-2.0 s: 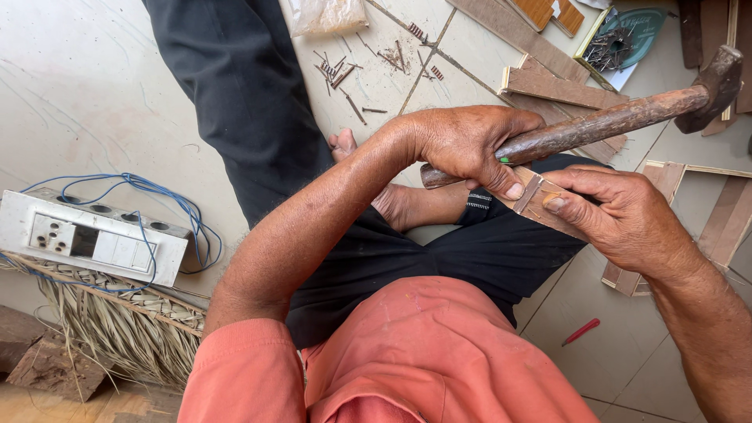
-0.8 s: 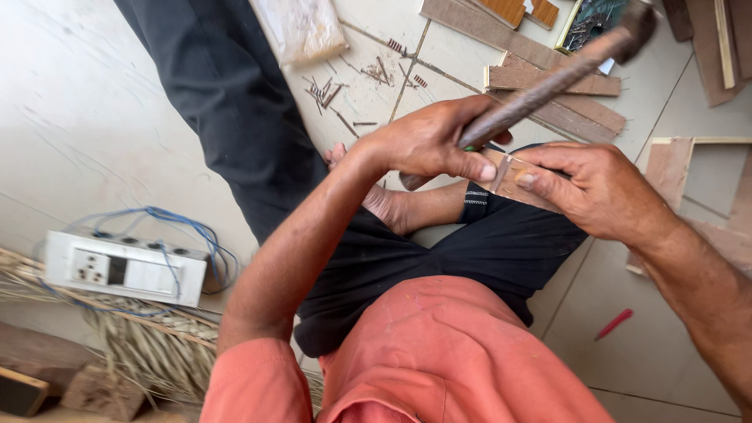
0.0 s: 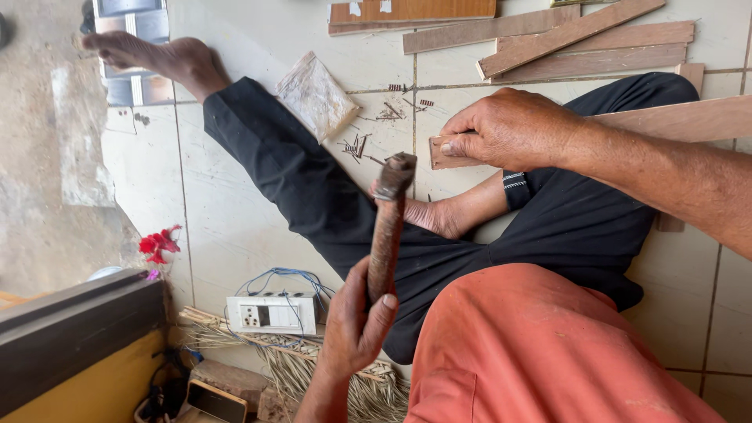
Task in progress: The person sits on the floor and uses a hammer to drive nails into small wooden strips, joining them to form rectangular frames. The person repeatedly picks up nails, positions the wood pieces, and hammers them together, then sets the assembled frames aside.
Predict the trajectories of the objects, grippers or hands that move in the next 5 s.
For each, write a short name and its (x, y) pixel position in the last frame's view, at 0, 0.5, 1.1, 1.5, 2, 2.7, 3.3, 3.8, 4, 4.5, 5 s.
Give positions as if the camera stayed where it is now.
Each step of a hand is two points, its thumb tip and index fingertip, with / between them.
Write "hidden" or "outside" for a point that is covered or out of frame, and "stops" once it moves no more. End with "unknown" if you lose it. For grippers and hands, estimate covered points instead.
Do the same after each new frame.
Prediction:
wooden-handled hammer: (388, 229) (410, 218) (357, 316) (403, 219) (411, 181) (410, 142) (418, 216) (331, 391) (392, 228) (353, 217) (424, 79)
L-shaped pair of joined plywood strips: (451, 154) (453, 155) (451, 146) (471, 157) (493, 159) (460, 152) (449, 151) (436, 155) (433, 159) (432, 157) (492, 143)
left hand: (394, 294)/(379, 257) (411, 289)/(398, 256) (388, 376)/(395, 307) (406, 297)/(402, 251) (408, 261)/(406, 221) (443, 221)/(416, 176) (429, 290)/(412, 250) (404, 359)/(397, 336) (401, 305)/(401, 273) (386, 300)/(379, 258) (447, 151)/(430, 108)
right hand: (446, 148)/(444, 141) (443, 146)/(442, 147) (449, 137)/(443, 136) (474, 151)/(469, 143) (489, 153)/(486, 141) (461, 146)/(453, 136) (440, 141)/(437, 137) (432, 143)/(428, 143) (431, 146)/(425, 146) (431, 148)/(427, 148) (498, 132)/(491, 124)

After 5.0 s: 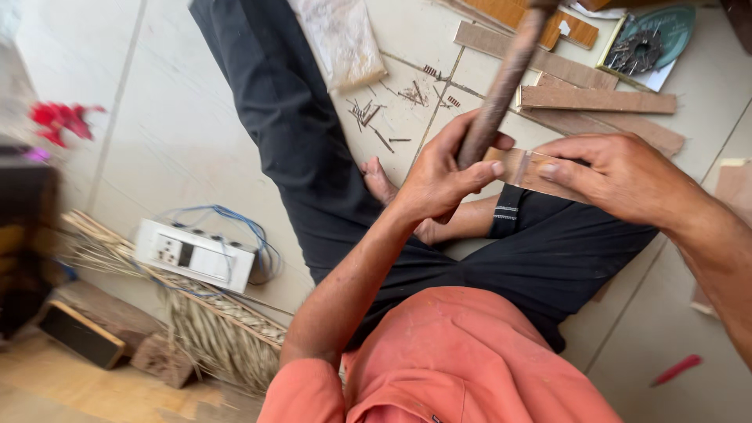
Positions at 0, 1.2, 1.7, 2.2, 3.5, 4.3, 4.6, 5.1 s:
wooden-handled hammer: (508, 80) (548, 92) (524, 73) (523, 78) (451, 156) (378, 147) (432, 155) (469, 142)
L-shaped pair of joined plywood strips: (538, 176) (531, 186) (519, 169) (518, 169) (483, 142) (481, 146) (481, 152) (543, 165)
left hand: (499, 166)/(491, 112) (506, 167)/(529, 126) (496, 147)/(511, 120) (493, 149)/(510, 117) (414, 247)/(414, 205) (437, 304)/(446, 229) (419, 313)/(418, 240) (447, 240)/(442, 184)
right hand: (548, 168)/(538, 156) (537, 184)/(523, 174) (527, 161)/(517, 151) (530, 157)/(514, 150) (490, 125)/(477, 122) (489, 130)/(474, 129) (491, 141)/(472, 143) (557, 154)/(544, 146)

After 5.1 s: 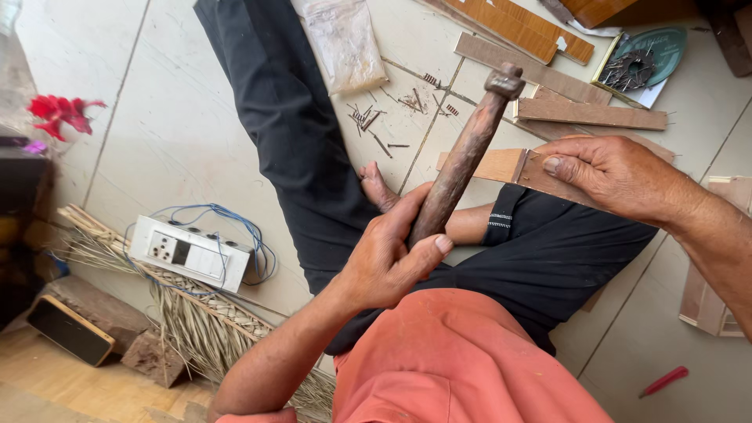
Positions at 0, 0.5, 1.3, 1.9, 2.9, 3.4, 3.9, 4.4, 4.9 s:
wooden-handled hammer: (468, 150) (474, 185) (480, 156) (467, 104) (462, 176) (423, 217) (463, 208) (463, 217) (485, 240)
L-shaped pair of joined plywood strips: (538, 175) (508, 167) (499, 168) (499, 178) (498, 177) (495, 181) (504, 190) (513, 200) (522, 208)
left hand: (443, 246)/(439, 190) (436, 263)/(439, 213) (459, 258)/(450, 188) (471, 176)/(454, 128) (416, 296)/(420, 234) (449, 293)/(449, 217) (455, 267)/(440, 213) (432, 277)/(428, 220) (483, 306)/(479, 233)
right hand: (552, 166)/(540, 157) (519, 156)/(508, 151) (508, 153)/(494, 151) (516, 179)/(497, 166) (518, 185)/(500, 174) (515, 183)/(496, 172) (520, 194)/(506, 182) (530, 203)/(515, 190) (538, 212)/(519, 199)

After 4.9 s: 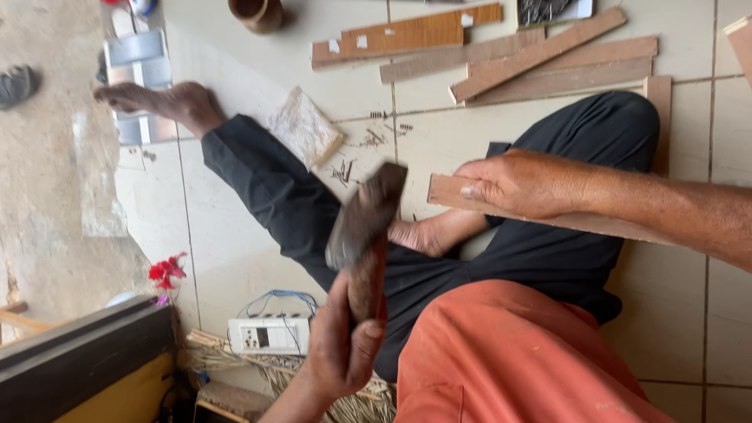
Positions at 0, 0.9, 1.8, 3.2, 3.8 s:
wooden-handled hammer: (368, 247) (431, 260) (411, 271) (394, 216) (381, 213)
L-shaped pair of joined plywood strips: (452, 192) (479, 199) (477, 204) (510, 174) (553, 167)
left hand: (380, 299)/(369, 242) (414, 317)/(407, 273) (408, 338)/(403, 287) (400, 260)/(383, 231) (401, 226)/(386, 192)
right hand: (461, 190)/(453, 183) (492, 201)/(473, 185) (488, 205)/(481, 195) (526, 175)/(513, 164) (565, 156)/(539, 158)

